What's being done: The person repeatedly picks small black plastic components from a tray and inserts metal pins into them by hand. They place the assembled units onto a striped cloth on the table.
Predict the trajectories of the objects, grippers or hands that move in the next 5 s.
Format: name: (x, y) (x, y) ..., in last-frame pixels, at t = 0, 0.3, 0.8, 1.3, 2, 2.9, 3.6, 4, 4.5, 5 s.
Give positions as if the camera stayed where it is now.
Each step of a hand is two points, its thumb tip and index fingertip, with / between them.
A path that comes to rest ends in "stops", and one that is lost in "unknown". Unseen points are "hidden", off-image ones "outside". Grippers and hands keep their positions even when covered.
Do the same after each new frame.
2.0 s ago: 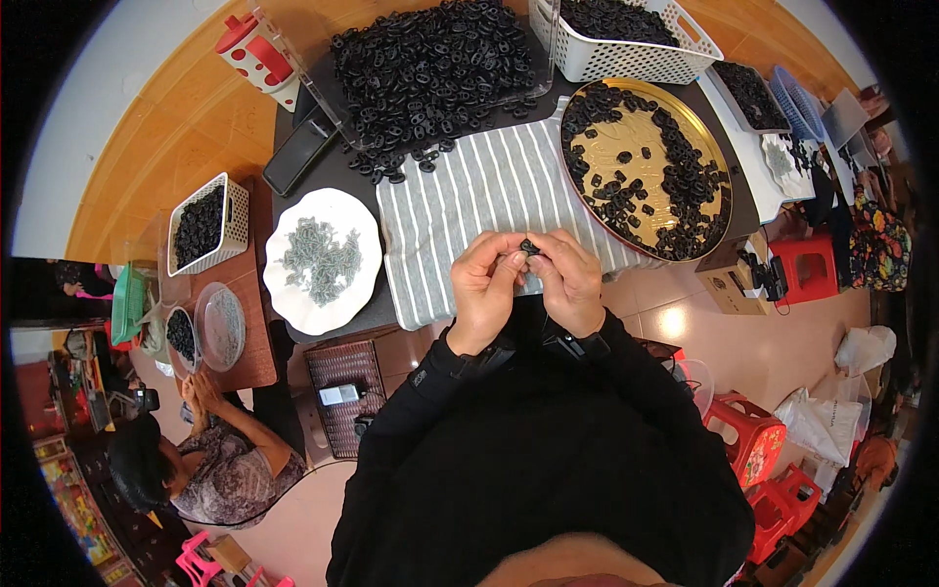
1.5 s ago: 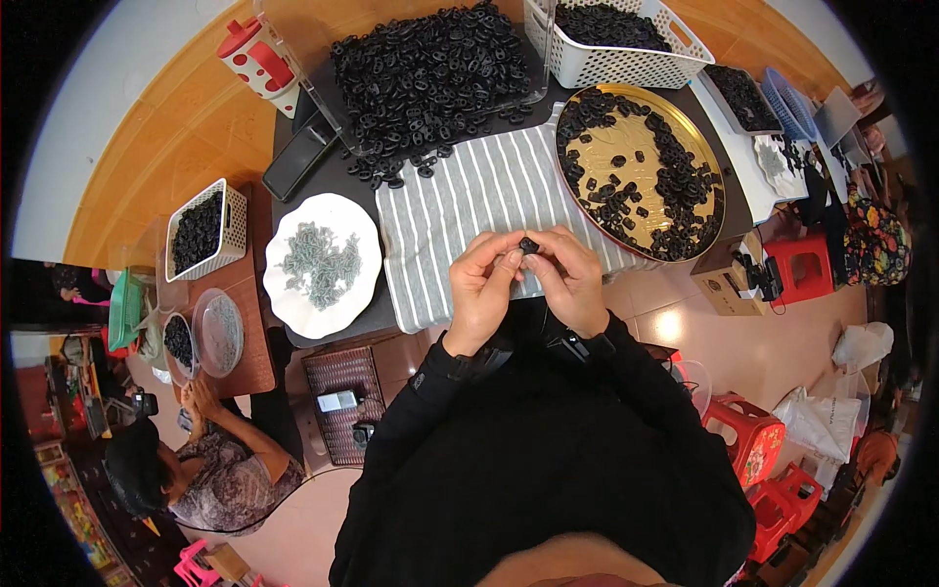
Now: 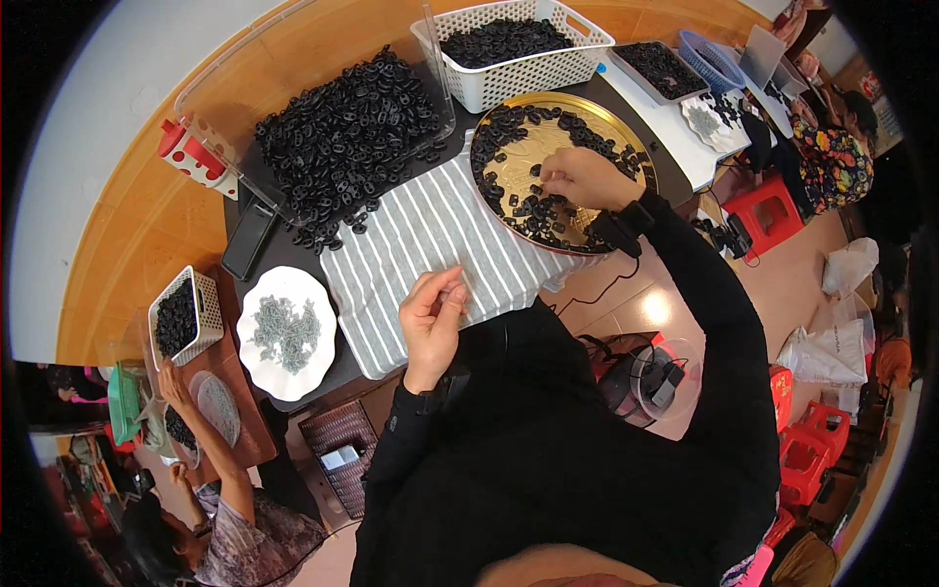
small black plastic insert: hidden hidden hidden (475, 267) (462, 275) (457, 276) (455, 279) (457, 271) (445, 274) (453, 278)
left hand: (461, 289)/(463, 270) (407, 291)/(403, 273) (423, 287)/(422, 270) (428, 279)/(428, 279) (438, 277)/(443, 275) unknown
right hand: (553, 185)/(550, 182) (534, 188)/(535, 182) (486, 277)/(484, 275) (483, 273)/(487, 264) (469, 279)/(464, 274) (465, 279)/(460, 269) (465, 279)/(458, 273) (464, 274)/(460, 267) (492, 265)/(485, 257) (530, 193)/(531, 184)

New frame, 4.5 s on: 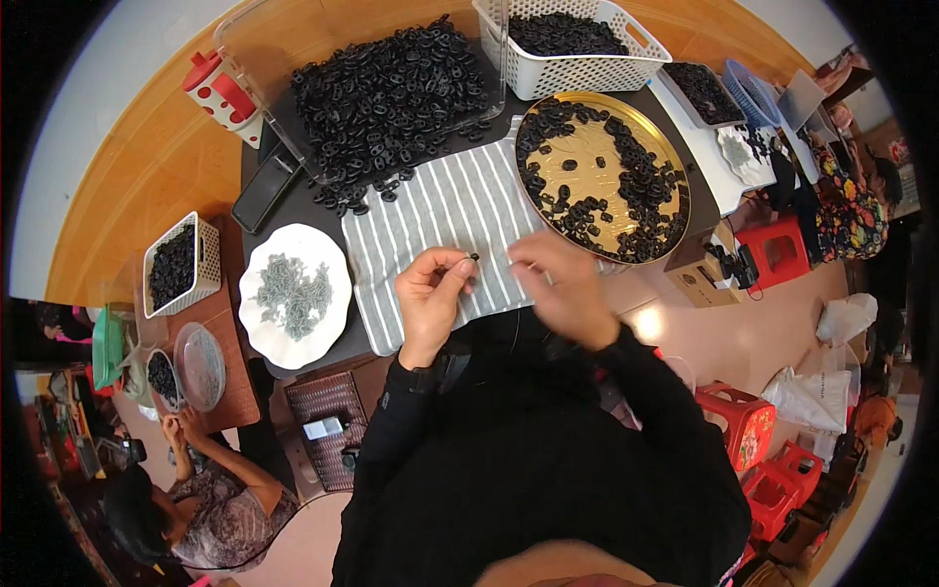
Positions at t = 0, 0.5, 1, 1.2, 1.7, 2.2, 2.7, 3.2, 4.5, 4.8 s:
black oval plastic shell: hidden hidden hidden (511, 248) (511, 265) (504, 248) (485, 252) (484, 248) (479, 254) (478, 254)
right hand: (526, 256)/(522, 247) (569, 190)/(571, 181) (564, 195)/(565, 187) (516, 255)/(520, 245) (523, 270)/(527, 255) (510, 253)/(505, 247) (495, 246)/(486, 244) (494, 247)/(488, 243) (486, 266)/(480, 247) (490, 261)/(482, 248)

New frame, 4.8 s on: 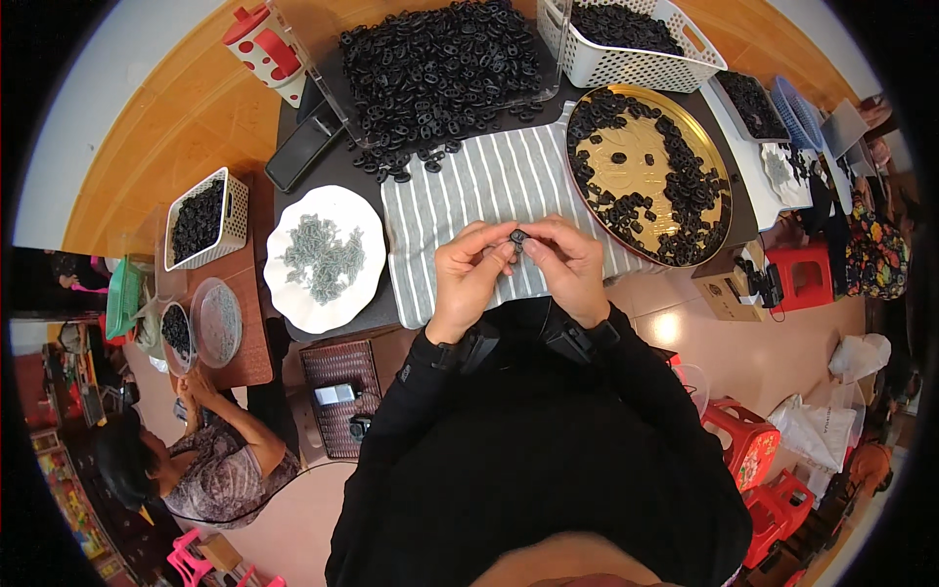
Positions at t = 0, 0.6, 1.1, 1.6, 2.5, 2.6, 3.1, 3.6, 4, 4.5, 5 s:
right hand: (529, 245)/(523, 231) (522, 254)/(520, 228) (524, 252)/(521, 231) (525, 250)/(522, 227) (526, 256)/(523, 235) (527, 257)/(524, 236) (535, 253)/(529, 233) (653, 84)/(644, 79) (635, 212)/(636, 197) (560, 248)/(560, 239) (649, 207)/(647, 199)

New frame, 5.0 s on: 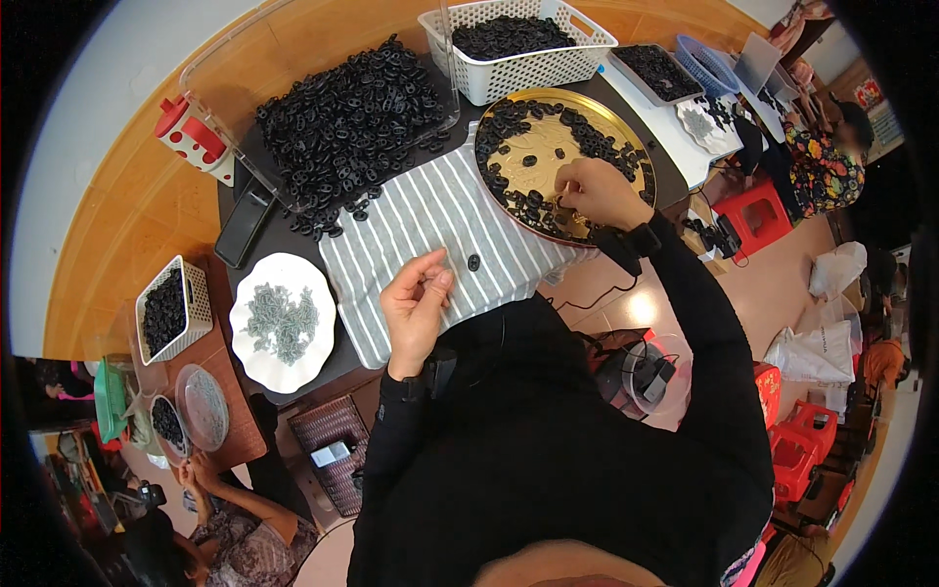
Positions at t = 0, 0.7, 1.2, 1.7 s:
small black plastic insert: hidden (542, 192) (463, 257) (462, 254)
left hand: (446, 275)/(445, 252) (420, 286)/(414, 270) (424, 278)/(423, 274) (440, 272)/(440, 271)
right hand: (570, 197)/(567, 190) (545, 201)/(539, 187) (471, 263)/(460, 251) (469, 261)/(462, 248)

